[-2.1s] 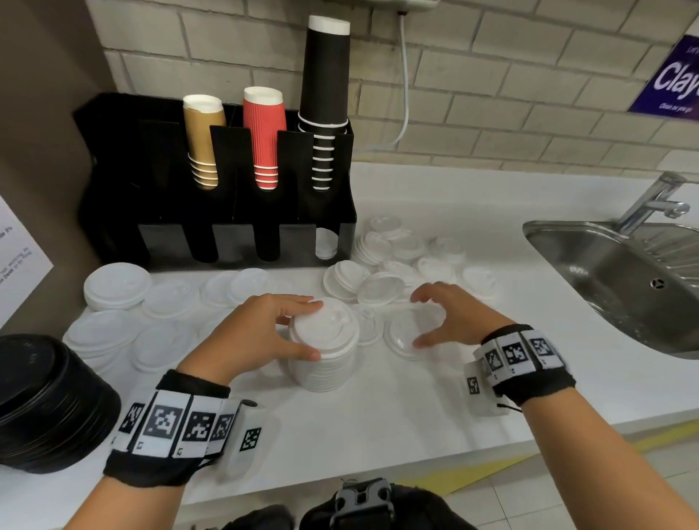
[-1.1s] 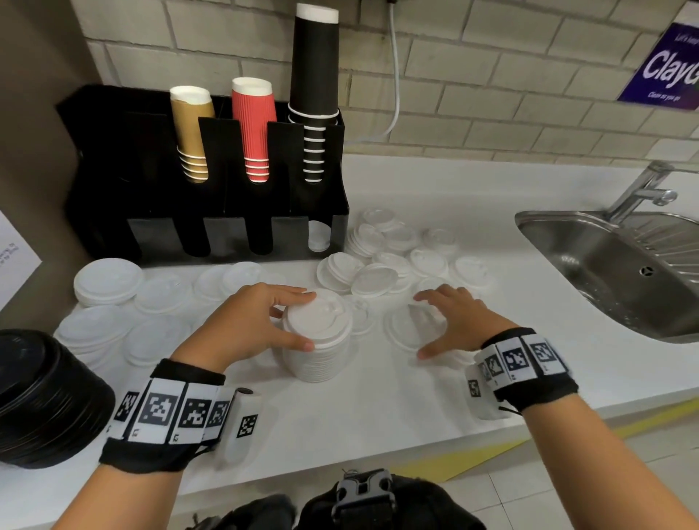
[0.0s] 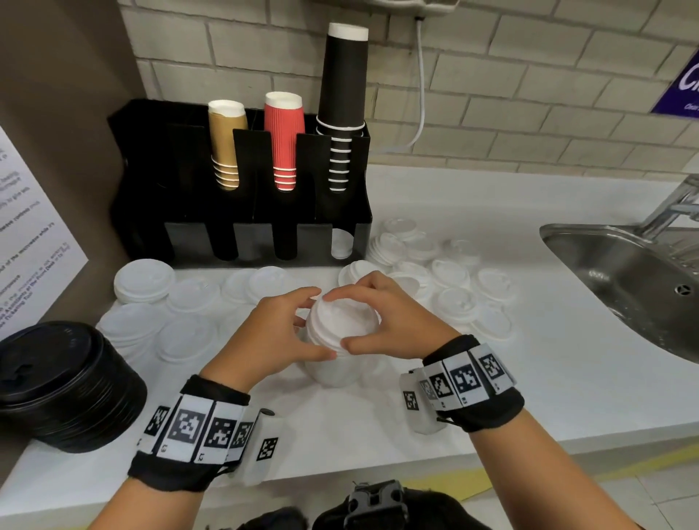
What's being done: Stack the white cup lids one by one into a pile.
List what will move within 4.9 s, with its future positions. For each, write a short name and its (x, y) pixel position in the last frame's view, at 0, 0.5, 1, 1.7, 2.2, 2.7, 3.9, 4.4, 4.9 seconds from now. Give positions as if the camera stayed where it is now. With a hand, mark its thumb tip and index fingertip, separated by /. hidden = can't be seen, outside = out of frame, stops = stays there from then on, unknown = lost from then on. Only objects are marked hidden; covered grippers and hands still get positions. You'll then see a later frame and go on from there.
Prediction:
white cup lid: (455, 304) (455, 304) (455, 304) (459, 286) (348, 316) (338, 322) (341, 315) stops
left hand: (337, 359)/(330, 291) (341, 357)/(344, 306) (340, 356)/(340, 300) (339, 355)/(337, 299) (340, 355)/(337, 300) (337, 358)/(329, 291) (337, 354)/(340, 299) stops
right hand: (341, 343)/(323, 296) (334, 355)/(321, 302) (478, 331)/(491, 293) (444, 280)/(458, 259) (350, 339)/(331, 291) (333, 349)/(313, 297) (432, 283)/(430, 269) (400, 290)/(411, 260) (417, 297)/(403, 267)

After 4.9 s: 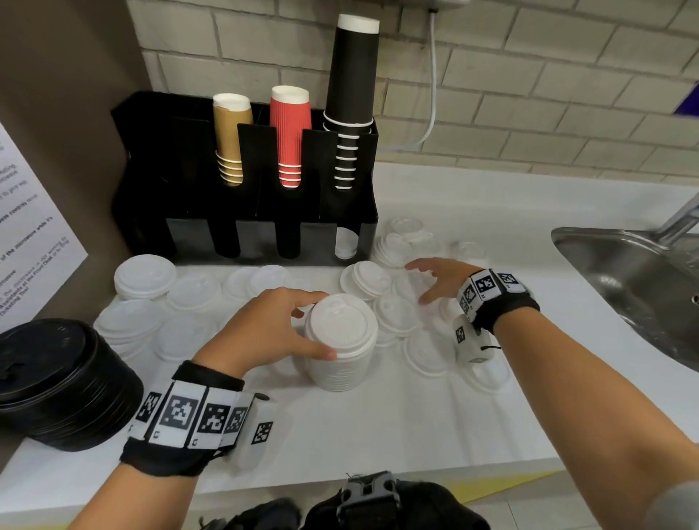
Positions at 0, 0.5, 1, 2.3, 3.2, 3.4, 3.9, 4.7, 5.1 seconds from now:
white cup lid: (415, 283) (394, 259) (346, 321) (347, 313) hidden hidden hidden hidden hidden
white cup lid: (503, 289) (503, 289) (503, 289) (494, 286) (369, 291) (355, 308) (346, 316) stops
white cup lid: (456, 277) (456, 277) (456, 277) (456, 277) (456, 277) (456, 277) (456, 277) (449, 273) (446, 259)
left hand: (338, 360)/(342, 301) (338, 355)/(341, 301) (342, 355)/(336, 304) (346, 345)/(346, 294) (346, 353)/(342, 289) (349, 351)/(325, 261) (346, 359)/(321, 262) (358, 350)/(364, 295) (353, 351)/(352, 290)
right hand: (422, 301)/(408, 269) (394, 269)/(387, 238) (349, 342)/(323, 293) (472, 282)/(487, 263) (375, 303)/(360, 265) (365, 325)/(345, 285) (346, 345)/(321, 298) (438, 277)/(448, 260) (430, 250)/(440, 241)

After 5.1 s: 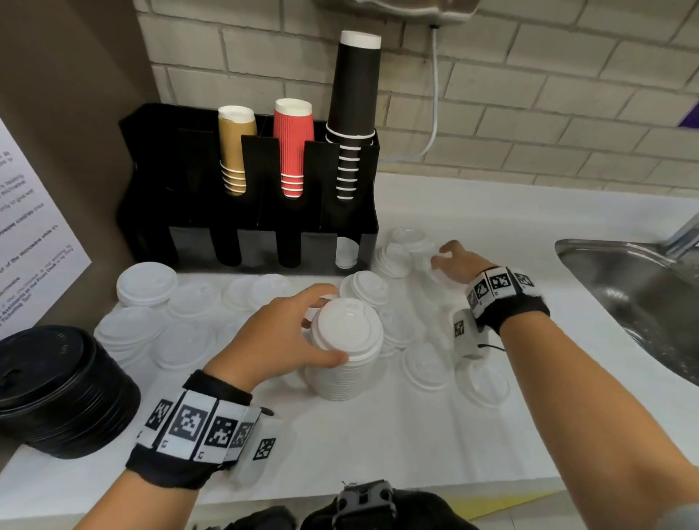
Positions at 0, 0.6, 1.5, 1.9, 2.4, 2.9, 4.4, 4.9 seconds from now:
white cup lid: (447, 270) (356, 322) (349, 325) (349, 325) (349, 325) (349, 325) hidden hidden
small bunch of white lids: (393, 259) (393, 259) (393, 259) (386, 256) (430, 261) (412, 298) stops
white cup lid: (423, 259) (423, 259) (423, 259) (423, 259) (423, 259) (423, 259) (353, 321) (347, 321)
left hand: (349, 363)/(350, 301) (349, 370)/(327, 285) (348, 368)/(348, 297) (345, 369)/(349, 300) (347, 370)/(350, 299) (345, 370)/(350, 300) (347, 369)/(343, 302) (337, 370)/(339, 305)
right hand: (431, 260)/(442, 252) (359, 339)/(349, 298) (387, 277)/(393, 265) (383, 281)/(383, 240) (421, 284)/(416, 255) (403, 254)/(400, 234) (347, 345)/(342, 296) (334, 343)/(323, 295)

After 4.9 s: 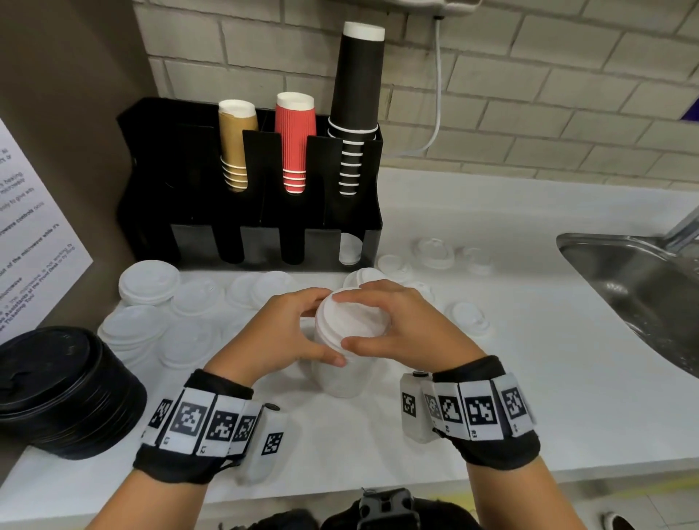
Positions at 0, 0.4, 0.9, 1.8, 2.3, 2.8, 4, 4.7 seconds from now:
white cup lid: (435, 254) (435, 254) (433, 255) (431, 256) (396, 253) (359, 318) (351, 312) (341, 310)
left hand: (345, 368)/(345, 303) (346, 369)/(347, 303) (352, 360)/(354, 288) (350, 356)/(353, 288) (352, 359)/(350, 287) (353, 358)/(326, 270) (338, 310)/(334, 319) (338, 304)/(334, 338)
right hand: (342, 341)/(330, 293) (338, 344)/(325, 296) (380, 268)/(385, 252) (416, 252)/(434, 234) (396, 257)/(397, 229) (365, 336)/(359, 292) (368, 311)/(361, 316) (346, 312)/(344, 335)

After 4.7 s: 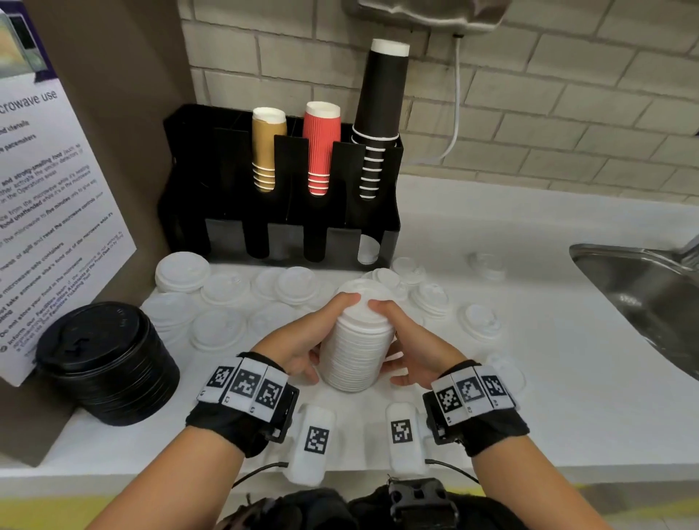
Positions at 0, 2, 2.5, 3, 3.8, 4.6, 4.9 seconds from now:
tall stack of white lids: (356, 337) (153, 167) (141, 172) (149, 177) (205, 203) (192, 254) (175, 282)
white cup lid: (365, 298) (133, 116) (123, 123) (129, 128) (193, 156) (178, 213) hidden
short stack of white lids: (182, 272) (172, 279) (177, 280) (181, 282) (312, 275) stops
left hand: (359, 295)/(354, 329) (95, 116)/(168, 156) (79, 121)/(148, 161) (89, 130)/(160, 166) (163, 156)/(210, 189) (153, 207)/(178, 201) (166, 229)/(160, 255)
right hand: (368, 302)/(362, 327) (199, 306)/(189, 292) unknown

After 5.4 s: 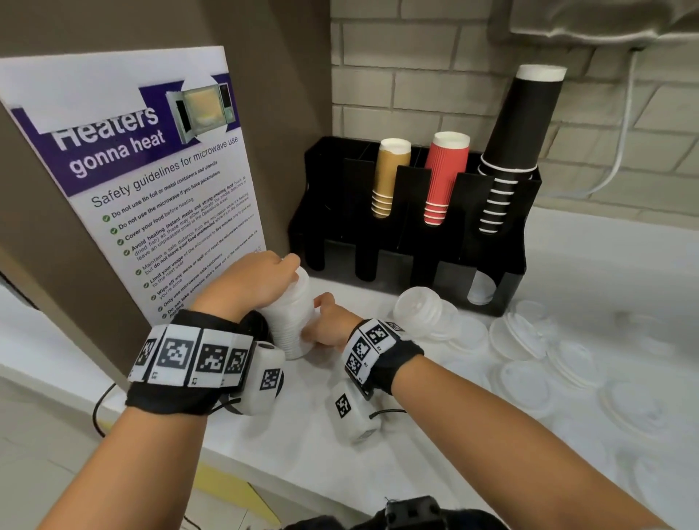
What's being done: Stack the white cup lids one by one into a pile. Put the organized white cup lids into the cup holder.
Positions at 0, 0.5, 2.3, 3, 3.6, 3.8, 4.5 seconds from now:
tall stack of white lids: (288, 313) (283, 306) (272, 296) stops
few small white lids: (482, 288) (482, 288) (481, 285) (393, 282) (331, 286) (337, 294) (365, 303)
small white cup lid: (395, 350) (395, 350) (395, 350) (395, 350) (384, 341) (392, 321) (379, 302)
left hand: (290, 261)/(289, 283) (281, 254)/(287, 272) (382, 279)/(401, 280) (421, 288)/(393, 233) (346, 271)/(349, 252) (343, 267)/(352, 263) (355, 264)/(397, 265)
right hand: (300, 335)/(314, 307) (287, 321)/(297, 284) (481, 264)/(484, 255) (407, 283)/(402, 274) (372, 354)/(384, 319) (380, 346)/(384, 310) (362, 328)/(370, 276)

